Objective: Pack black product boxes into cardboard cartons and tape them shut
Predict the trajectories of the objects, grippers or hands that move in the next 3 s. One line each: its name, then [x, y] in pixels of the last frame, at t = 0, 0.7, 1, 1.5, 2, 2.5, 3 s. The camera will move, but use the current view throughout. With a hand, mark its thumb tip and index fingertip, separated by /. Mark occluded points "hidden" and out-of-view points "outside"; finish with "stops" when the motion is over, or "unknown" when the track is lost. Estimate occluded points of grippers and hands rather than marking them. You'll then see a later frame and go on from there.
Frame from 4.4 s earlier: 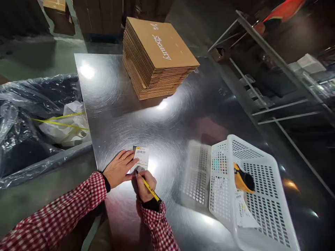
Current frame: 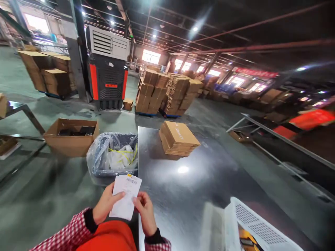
white shipping label: [125, 197] [132, 190] [129, 186] [133, 189] [133, 196] [133, 198] [133, 199]
right hand: [137, 197]/[137, 198] [141, 187]/[141, 187] [136, 191]/[132, 191] [135, 200]/[132, 201] [136, 208]/[132, 208] [136, 208]/[132, 207] [135, 210]/[131, 209]

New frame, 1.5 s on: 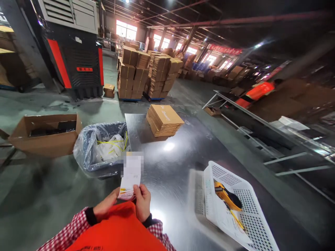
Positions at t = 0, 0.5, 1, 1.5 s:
white shipping label: [131, 176] [132, 183] [132, 184] [132, 186]
left hand: [123, 189]/[128, 187] [129, 196]/[134, 196] stops
right hand: [134, 185]/[132, 187] [136, 192]/[132, 193] [137, 192]/[132, 192] [136, 195]/[132, 194]

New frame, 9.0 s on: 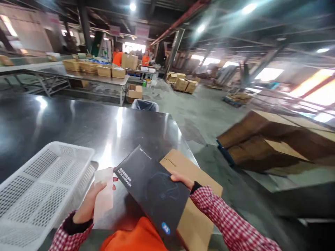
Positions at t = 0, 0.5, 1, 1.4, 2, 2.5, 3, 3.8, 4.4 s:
white shipping label: [104, 193] [68, 239] [78, 247] [86, 235] [78, 235] [75, 238] [76, 237] [59, 227] [57, 207]
black neck massager box: [152, 192] [113, 186] [111, 193] [111, 187] stops
left hand: [110, 179]/[111, 169] [65, 220]/[65, 209] [76, 227]/[70, 225] [85, 215]/[79, 215] [79, 217]/[79, 213] [77, 221]/[78, 212] [77, 219]/[79, 212] [65, 215]/[60, 206] [61, 196]/[63, 188]
right hand: [172, 178]/[160, 174] [125, 165]/[117, 166] [118, 171]/[111, 174] [118, 153]/[116, 156] [112, 204]/[106, 186] [114, 202]/[107, 185] [113, 201]/[107, 185] [114, 201]/[107, 184] [140, 164]/[137, 156]

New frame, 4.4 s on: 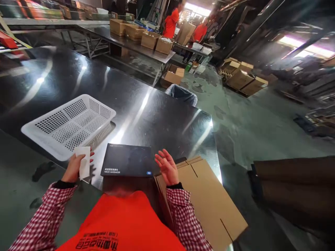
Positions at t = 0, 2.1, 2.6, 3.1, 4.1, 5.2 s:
white shipping label: [83, 162] [119, 146] [138, 134] [125, 139] [127, 137] [134, 171]
black neck massager box: [128, 165] [137, 141] [144, 130] [152, 135] [154, 128] [161, 131]
left hand: [87, 154]/[89, 148] [121, 142]/[125, 135] [141, 125]/[146, 123] [125, 130]/[129, 126] [127, 125]/[134, 125] [137, 153]/[143, 156]
right hand: [163, 158]/[161, 148] [162, 139]/[161, 142] [168, 128]/[166, 127] [164, 135]/[161, 124] [167, 129]/[165, 125] [154, 162]/[155, 165]

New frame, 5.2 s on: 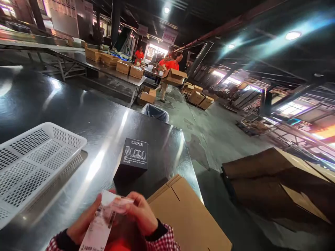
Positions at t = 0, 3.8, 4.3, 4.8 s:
white shipping label: [102, 222] [144, 227] [138, 240] outside
stack of plain flattened cartons: [186, 220] outside [159, 211] [169, 234]
left hand: [107, 193]/[116, 193] [150, 215]/[148, 220] unknown
right hand: [125, 204]/[128, 205] outside [177, 213]/[179, 201] outside

